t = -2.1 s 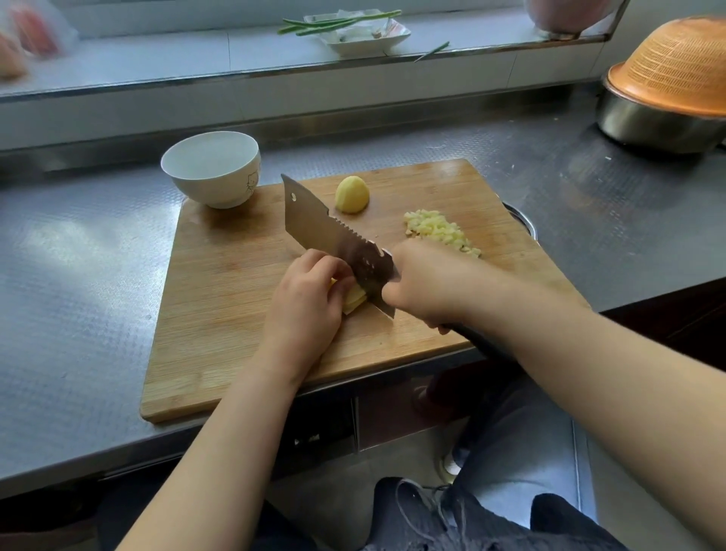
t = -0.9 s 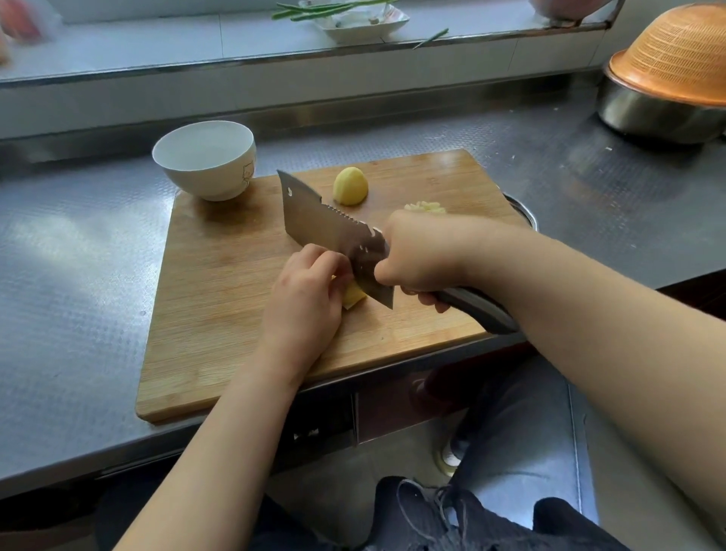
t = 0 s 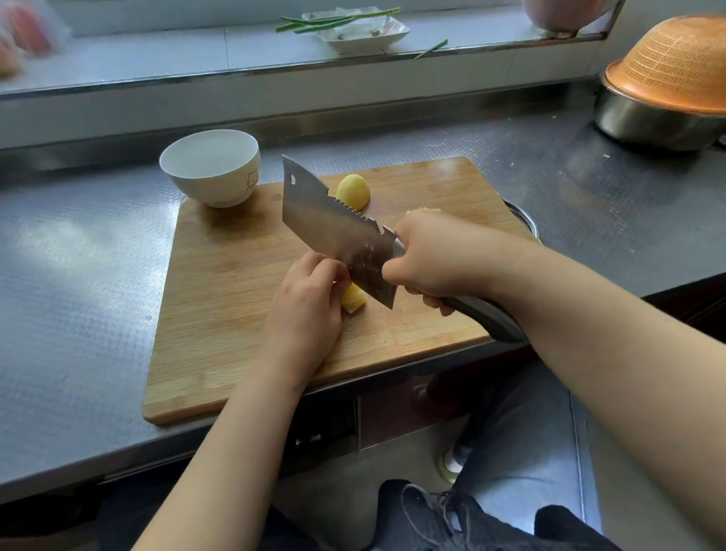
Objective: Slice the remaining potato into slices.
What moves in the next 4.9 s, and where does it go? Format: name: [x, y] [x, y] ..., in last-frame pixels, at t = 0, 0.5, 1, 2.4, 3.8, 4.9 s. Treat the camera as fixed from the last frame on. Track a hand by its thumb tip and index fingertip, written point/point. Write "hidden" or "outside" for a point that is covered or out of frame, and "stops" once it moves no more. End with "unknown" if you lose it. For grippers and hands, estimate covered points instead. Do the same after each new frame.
steel cleaver: [361, 244] [353, 255] [362, 243] [361, 242] [369, 305] [398, 232]
bunch of potato slices and strips: [353, 299] [351, 300] [350, 300] [347, 299] [375, 278] [363, 273]
left hand: [337, 284]/[342, 281] [336, 286]/[340, 281] [335, 288]/[340, 290] [326, 277]/[329, 275] [357, 279]/[360, 277] [314, 217]/[316, 219]
right hand: [391, 265]/[394, 272] [386, 288]/[393, 299] [392, 267]/[400, 276] [393, 269]/[403, 281] [366, 311]/[390, 286] [424, 259]/[433, 273]

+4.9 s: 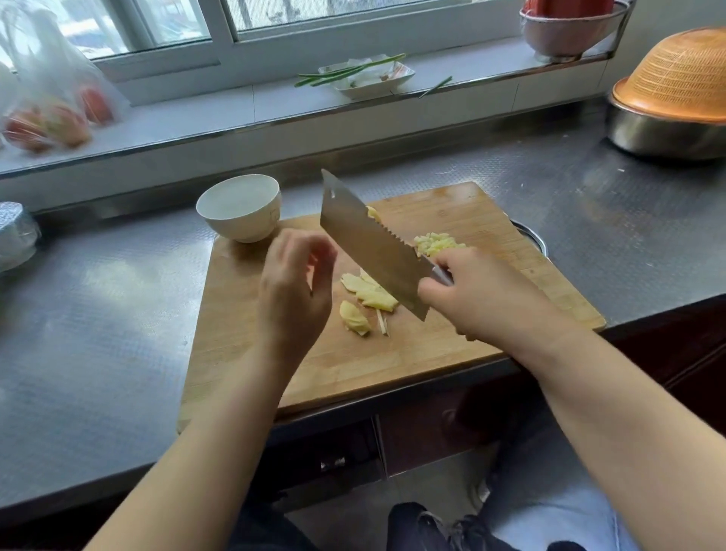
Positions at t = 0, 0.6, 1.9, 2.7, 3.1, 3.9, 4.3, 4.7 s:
steel cleaver: [397, 259] [412, 249] [423, 247] [370, 275] [362, 278] [357, 286] stops
bunch of potato slices and strips: [368, 298] [382, 294] [381, 292] [357, 321] [355, 325] stops
left hand: [323, 249]/[324, 251] [399, 310]/[375, 272] [382, 286]/[386, 282] [345, 315]/[346, 313] [349, 315]/[348, 312] [347, 314]/[346, 314] [340, 314]/[340, 314] [341, 317]/[342, 313]
right hand: [423, 283]/[432, 296] [439, 262]/[447, 281] [446, 267]/[436, 275] [394, 294]/[392, 298] [378, 293]/[376, 292] [379, 312]/[389, 314] [379, 292]/[378, 293] [375, 301]/[371, 299]

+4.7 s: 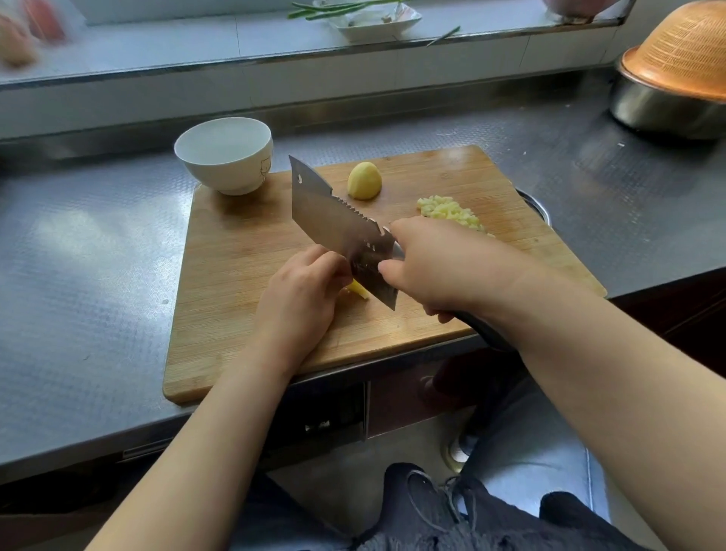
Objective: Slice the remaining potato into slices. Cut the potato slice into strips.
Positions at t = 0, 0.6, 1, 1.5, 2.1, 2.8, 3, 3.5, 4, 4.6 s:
steel cleaver: [364, 241] [359, 250] [377, 241] [376, 259] [369, 304] [438, 210] [455, 202] [465, 197] [448, 217] [422, 232]
bunch of potato slices and strips: [356, 289] [353, 288] [360, 287] [385, 251] [390, 254] [384, 254] [384, 251] [391, 251] [372, 257] [359, 275]
left hand: [343, 279]/[343, 275] [341, 277]/[342, 276] [349, 283]/[350, 278] [286, 178]/[288, 183] [365, 260]/[375, 265] [366, 261]/[343, 206] [378, 295]/[384, 202] [410, 276]/[420, 247] [402, 261]/[384, 246] [368, 308]/[341, 230]
right hand: [386, 262]/[380, 259] [382, 275]/[393, 277] [394, 264]/[394, 264] [393, 277]/[406, 279] [376, 328]/[384, 301] [460, 218]/[465, 225] [481, 209]/[482, 218] [498, 205]/[490, 216] [477, 218]/[472, 231] [443, 225]/[445, 241]

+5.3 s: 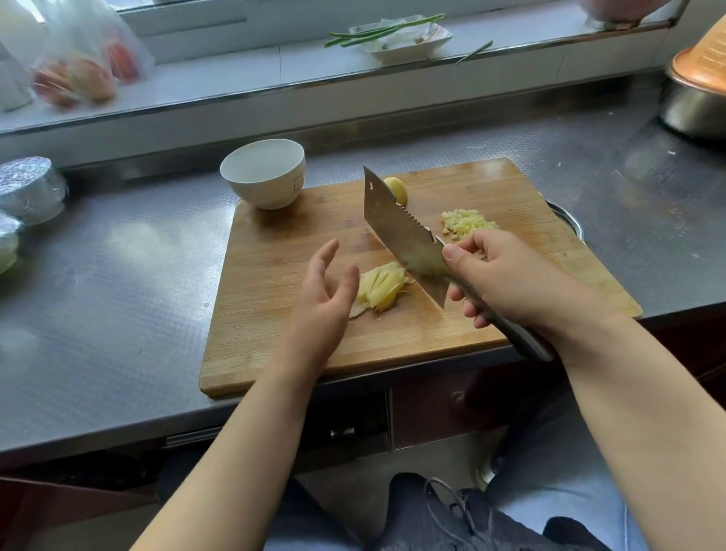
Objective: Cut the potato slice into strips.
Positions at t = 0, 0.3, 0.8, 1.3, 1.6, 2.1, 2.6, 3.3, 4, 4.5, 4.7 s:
steel cleaver: [420, 249] [426, 249] [446, 246] [447, 248] [446, 249] [448, 252] [429, 256] [429, 254] [429, 254] [431, 252] [434, 248]
bunch of potato slices and strips: [379, 287] [390, 287] [403, 283] [386, 279] [389, 278] [393, 279] [398, 281] [394, 285] [392, 289] [393, 283] [392, 280]
left hand: [361, 267]/[341, 235] [353, 247]/[362, 231] [436, 290]/[378, 239] [408, 288]/[360, 266] [400, 286]/[378, 265] [421, 277]/[410, 276] [417, 287]/[393, 244] [404, 275]/[387, 258] [387, 267]/[389, 267] [411, 297]/[399, 270] [410, 293]/[396, 269]
right hand: [441, 241]/[442, 258] [450, 241]/[451, 258] [469, 238]/[471, 257] [469, 238]/[475, 257] [467, 240]/[473, 260] [472, 241]/[477, 262] [451, 249]/[454, 267] [453, 245]/[454, 266] [455, 244]/[453, 270] [448, 274]/[456, 278] [455, 270]/[457, 274]

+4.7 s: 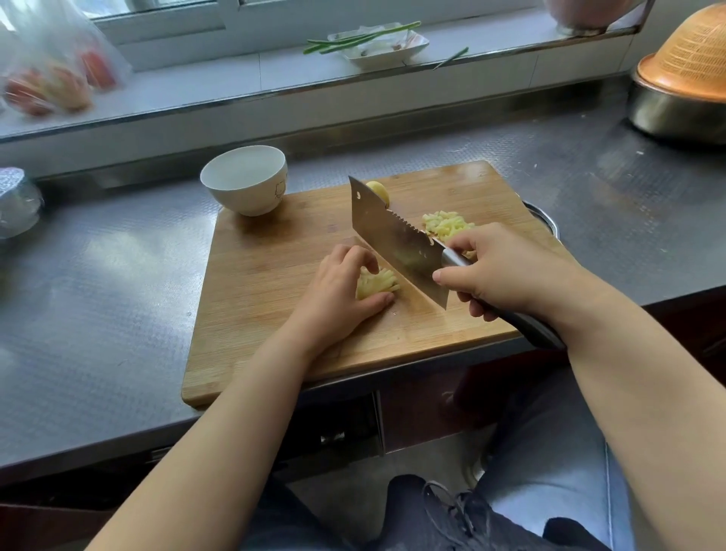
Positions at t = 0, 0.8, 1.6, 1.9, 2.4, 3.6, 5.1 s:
steel cleaver: [414, 250] [403, 246] [406, 246] [406, 245] [405, 246] [410, 236] [380, 247]
left hand: [393, 295]/[378, 272] [378, 283]/[372, 264] [372, 306]/[352, 273] [357, 294]/[344, 284] [355, 281]/[349, 266] [389, 287]/[384, 278] [378, 284]/[369, 282]
right hand: [435, 271]/[437, 275] [427, 266]/[428, 273] [430, 265]/[426, 270] [429, 265]/[425, 268] [426, 263]/[425, 269] [438, 254]/[441, 259] [408, 261]/[412, 267]

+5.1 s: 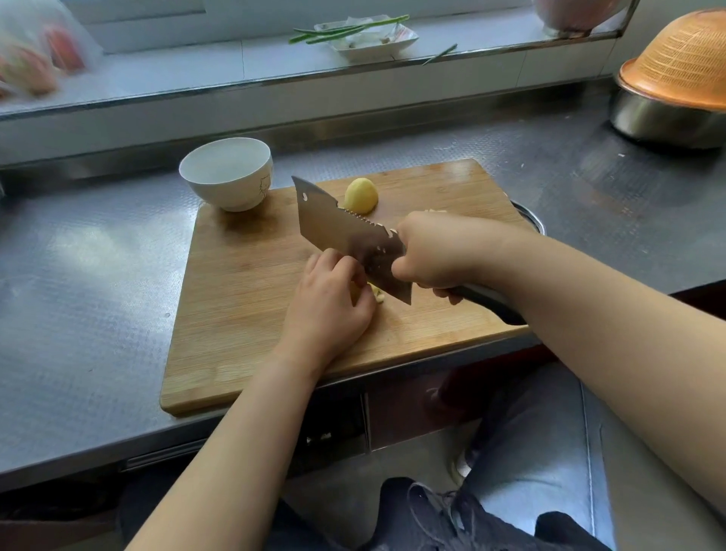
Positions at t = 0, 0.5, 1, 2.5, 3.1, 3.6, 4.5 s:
steel cleaver: [371, 247] [383, 240] [360, 251] [372, 247] [345, 261] [356, 255] [359, 253]
bunch of potato slices and strips: [373, 293] [364, 289] [372, 299] [350, 298] [355, 313] [341, 310] [339, 306]
left hand: [368, 285]/[359, 282] [362, 286]/[357, 285] [358, 290]/[353, 288] [348, 294]/[346, 292] [345, 296]/[342, 296] [354, 318]/[343, 301] [350, 312]/[337, 309]
right hand: [399, 261]/[404, 267] [414, 264]/[417, 266] [390, 267]/[393, 274] [404, 271]/[400, 272] [379, 283]/[380, 292] [384, 273]/[381, 275] [389, 277]/[386, 275]

